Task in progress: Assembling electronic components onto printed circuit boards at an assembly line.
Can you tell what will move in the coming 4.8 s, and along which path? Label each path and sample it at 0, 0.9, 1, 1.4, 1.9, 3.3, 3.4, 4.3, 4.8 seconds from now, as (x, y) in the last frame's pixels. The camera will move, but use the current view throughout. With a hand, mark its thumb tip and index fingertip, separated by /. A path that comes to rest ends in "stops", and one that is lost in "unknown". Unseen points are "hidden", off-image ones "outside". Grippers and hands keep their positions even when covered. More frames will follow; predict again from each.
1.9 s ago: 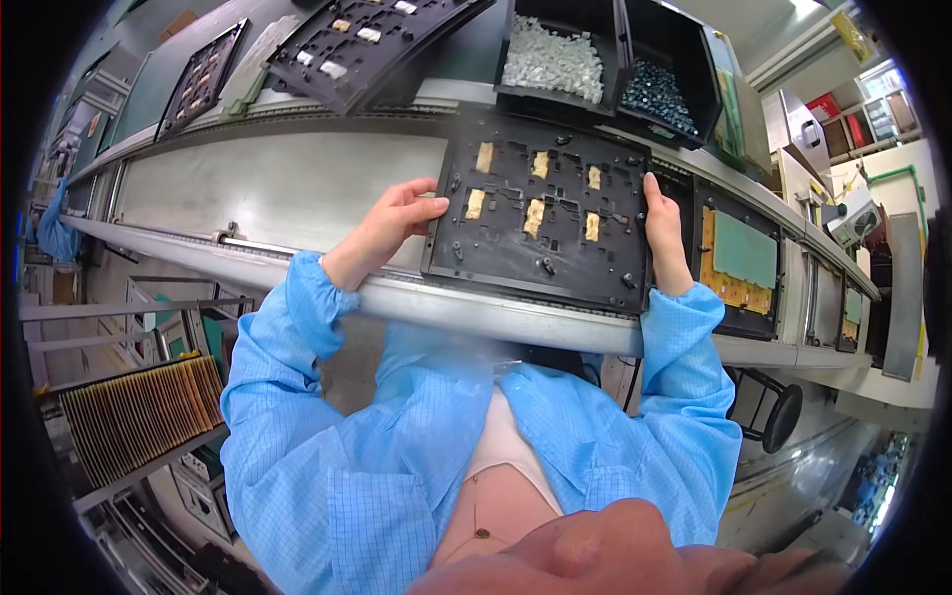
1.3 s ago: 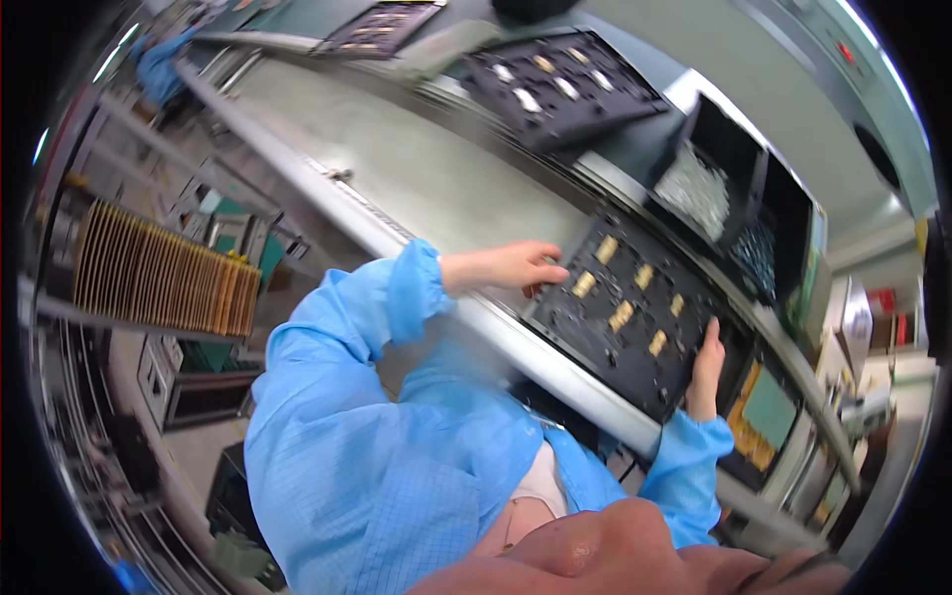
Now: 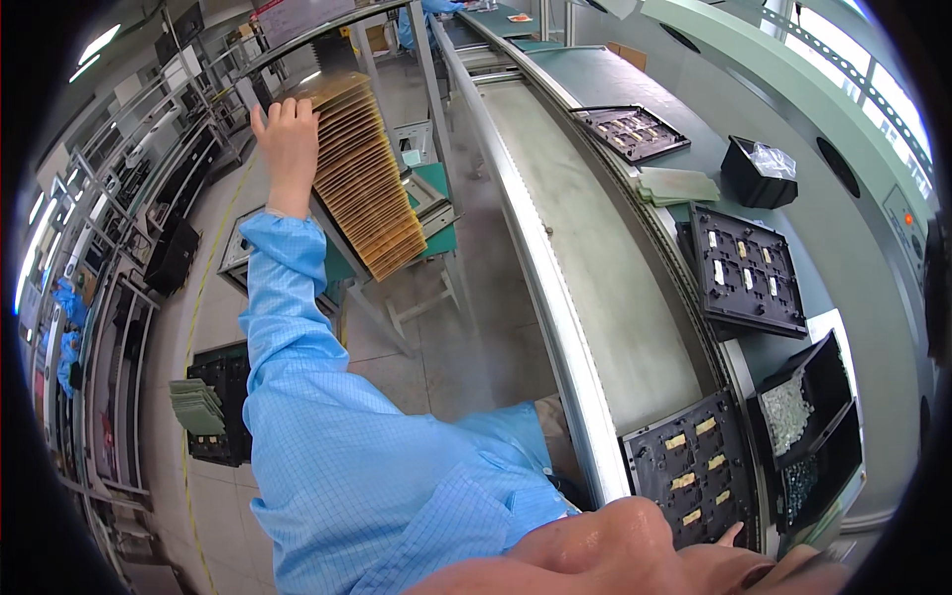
black fixture tray: (689, 476) (688, 471) (690, 467) (709, 445) stops
yellow circuit board panel: (324, 89) (590, 240) (648, 278) (741, 472) (730, 479) (703, 433) (701, 434) stops
left hand: (314, 109)/(302, 102) (552, 271)/(561, 266) (608, 309)/(617, 306) (675, 508)/(688, 506) (742, 452)/(768, 425) (733, 424)/(743, 415) (732, 424)/(745, 414) (686, 394)/(704, 381) (699, 388)/(710, 381)
right hand: (728, 531)/(740, 519) (731, 520)/(735, 502) (704, 532)/(735, 512) (763, 519)/(759, 499) (767, 483)/(764, 470) (719, 504)/(724, 499) (711, 504)/(720, 499) (689, 497)/(707, 487) (690, 498)/(712, 487)

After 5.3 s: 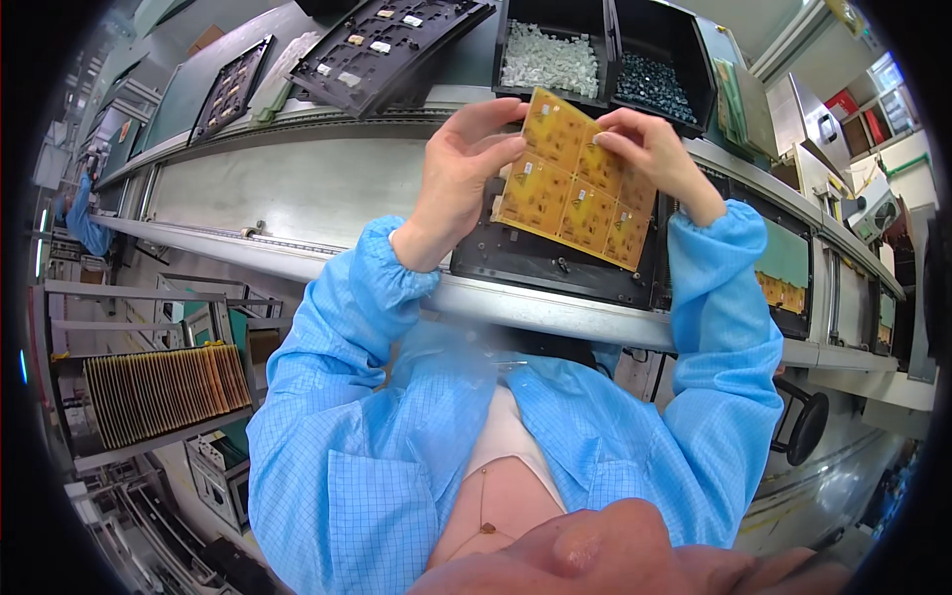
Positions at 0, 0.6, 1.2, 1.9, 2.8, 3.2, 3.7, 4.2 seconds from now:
yellow circuit board panel: (580, 183) (597, 126) (580, 189) (572, 207) (576, 195) stops
left hand: (521, 141)/(515, 105) (554, 90)/(567, 63) (574, 148)/(589, 137) (502, 188)/(513, 174) (504, 231)/(484, 236) (586, 276)/(565, 249) (592, 254)/(557, 260) (540, 186)/(541, 172)
right hand: (601, 138)/(598, 131) (680, 175)/(675, 161) (674, 215)/(675, 203) (634, 260)/(636, 240) (660, 267)/(653, 258) (658, 260)/(650, 249) (664, 168)/(670, 167) (671, 183)/(678, 182)

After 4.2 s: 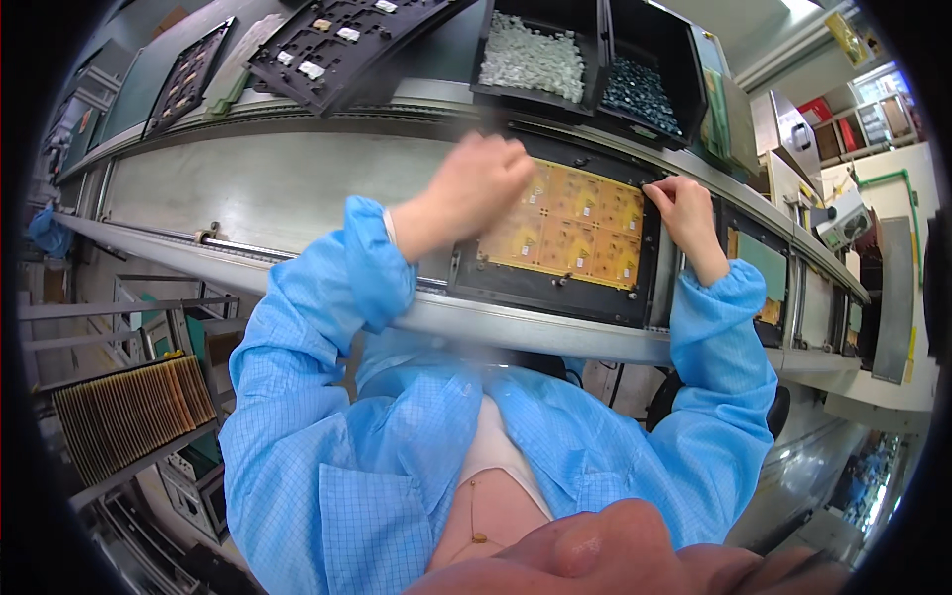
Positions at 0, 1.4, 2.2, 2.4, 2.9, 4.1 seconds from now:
small white connector: hidden hidden hidden hidden (551, 64) (585, 159)
left hand: (516, 190)/(517, 176) (495, 214)/(485, 191) (526, 66)/(524, 69) (524, 66)/(525, 63) (540, 70)/(546, 67) (574, 161)/(574, 157)
right hand: (648, 189)/(654, 188) (660, 202)/(671, 195) (605, 199)/(605, 193) (653, 112)/(653, 105) (596, 68)/(605, 68) (624, 173)/(618, 163)

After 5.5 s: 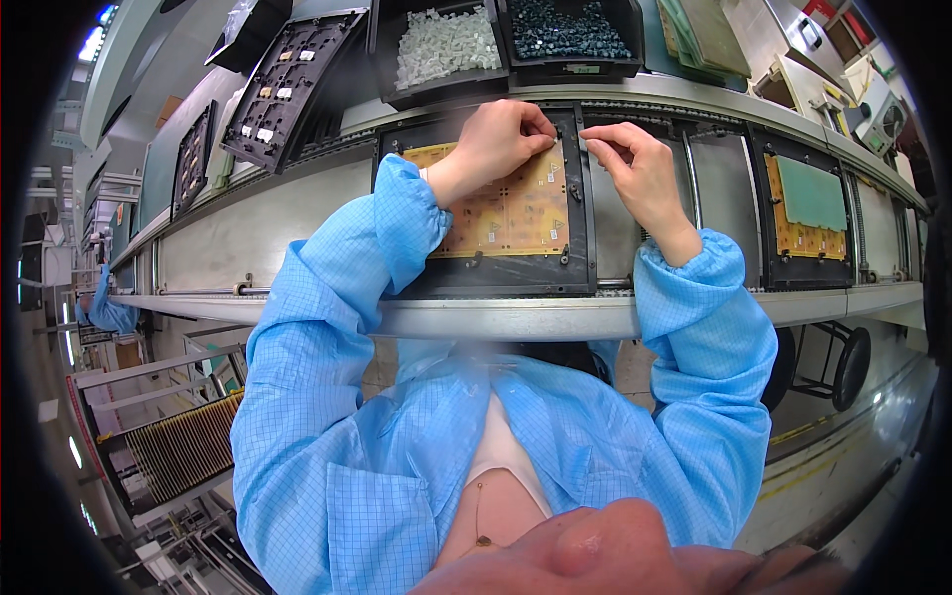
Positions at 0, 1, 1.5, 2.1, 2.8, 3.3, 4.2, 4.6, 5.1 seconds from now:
small white connector: (556, 138) (496, 161) stops
small white connector: hidden hidden hidden (435, 185) (420, 180) (415, 171) (417, 177) (485, 191) (520, 205)
small dark capacitor: (583, 137) (582, 157) (542, 164) (519, 168) (512, 172) (503, 170) stops
small dark capacitor: hidden hidden hidden hidden hidden hidden hidden (542, 114) (567, 154)
left hand: (547, 139)/(548, 130) (471, 58)/(467, 50) (483, 133)/(486, 124) (482, 185)/(484, 176) (472, 178)/(474, 171) (466, 169)/(471, 158) (466, 173)/(475, 165) (504, 196)/(510, 187) (529, 195)/(532, 191)
right hand: (594, 140)/(586, 131) (620, 159)/(607, 148) (610, 161)/(601, 153) (604, 168)/(598, 159) (608, 168)/(600, 160) (648, 148)/(644, 132) (583, 43)/(583, 36) (559, 117)/(548, 110) (580, 160)/(570, 149)

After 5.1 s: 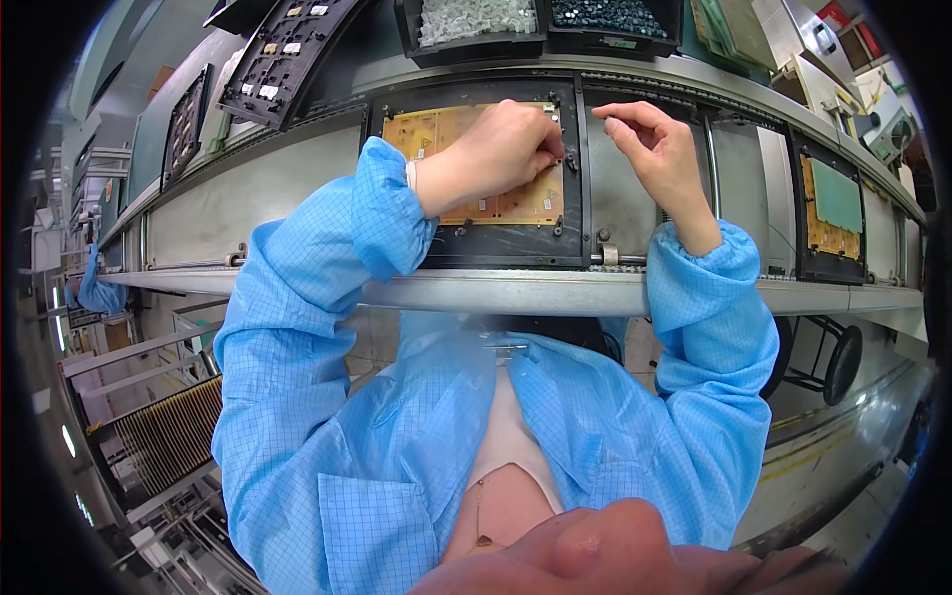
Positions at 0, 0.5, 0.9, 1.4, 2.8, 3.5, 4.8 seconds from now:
small white connector: (561, 161) (558, 159) (572, 166) (592, 175) stops
small dark capacitor: (597, 115) (587, 116) (591, 112) (613, 131) (577, 184) (587, 186) (608, 188)
left hand: (551, 156)/(553, 152) (547, 159)/(553, 155) (550, 155)/(551, 150) (494, 30)/(489, 26) (522, 28)/(517, 30) (531, 22)/(522, 22) (510, 135)/(508, 138)
right hand: (610, 122)/(599, 110) (602, 124)/(591, 112) (605, 119)/(592, 109) (627, 134)/(615, 122) (620, 186)/(616, 178) (625, 191)/(625, 185) (595, 11)/(608, 4)

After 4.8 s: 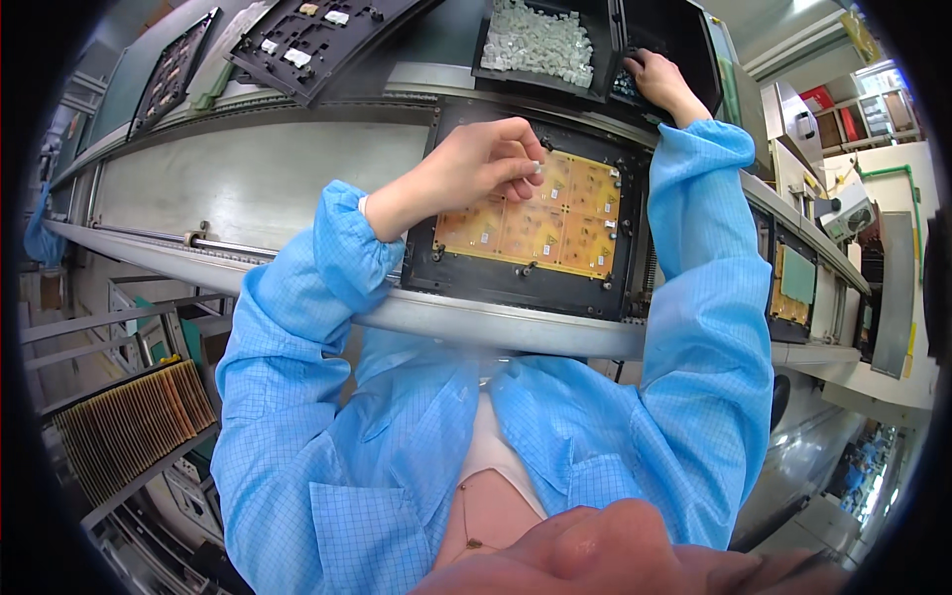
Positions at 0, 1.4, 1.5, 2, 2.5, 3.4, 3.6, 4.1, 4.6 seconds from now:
small white connector: (537, 170) (579, 154) (578, 150) (575, 150) (579, 151) (574, 168) stops
small white connector: hidden hidden hidden hidden hidden hidden (564, 31) (538, 133) (530, 120)
small dark capacitor: hidden (616, 159) (616, 157) (616, 158) (618, 159) (621, 180) (615, 177) (597, 176) (600, 179)
left hand: (536, 165)/(531, 167) (557, 142)/(556, 132) (554, 139)/(553, 131) (552, 137)/(553, 134) (562, 140)/(557, 137) (529, 41)/(527, 37) (560, 41)/(559, 35) (530, 137)/(528, 128) (518, 127)/(518, 119)
right hand: (623, 59)/(635, 54) (624, 164)/(618, 154) (624, 163)/(618, 153) (626, 164)/(621, 154) (627, 165)/(620, 156) (632, 184)/(619, 173) (624, 179)/(612, 168) (609, 179)/(605, 169) (614, 182)/(607, 173)

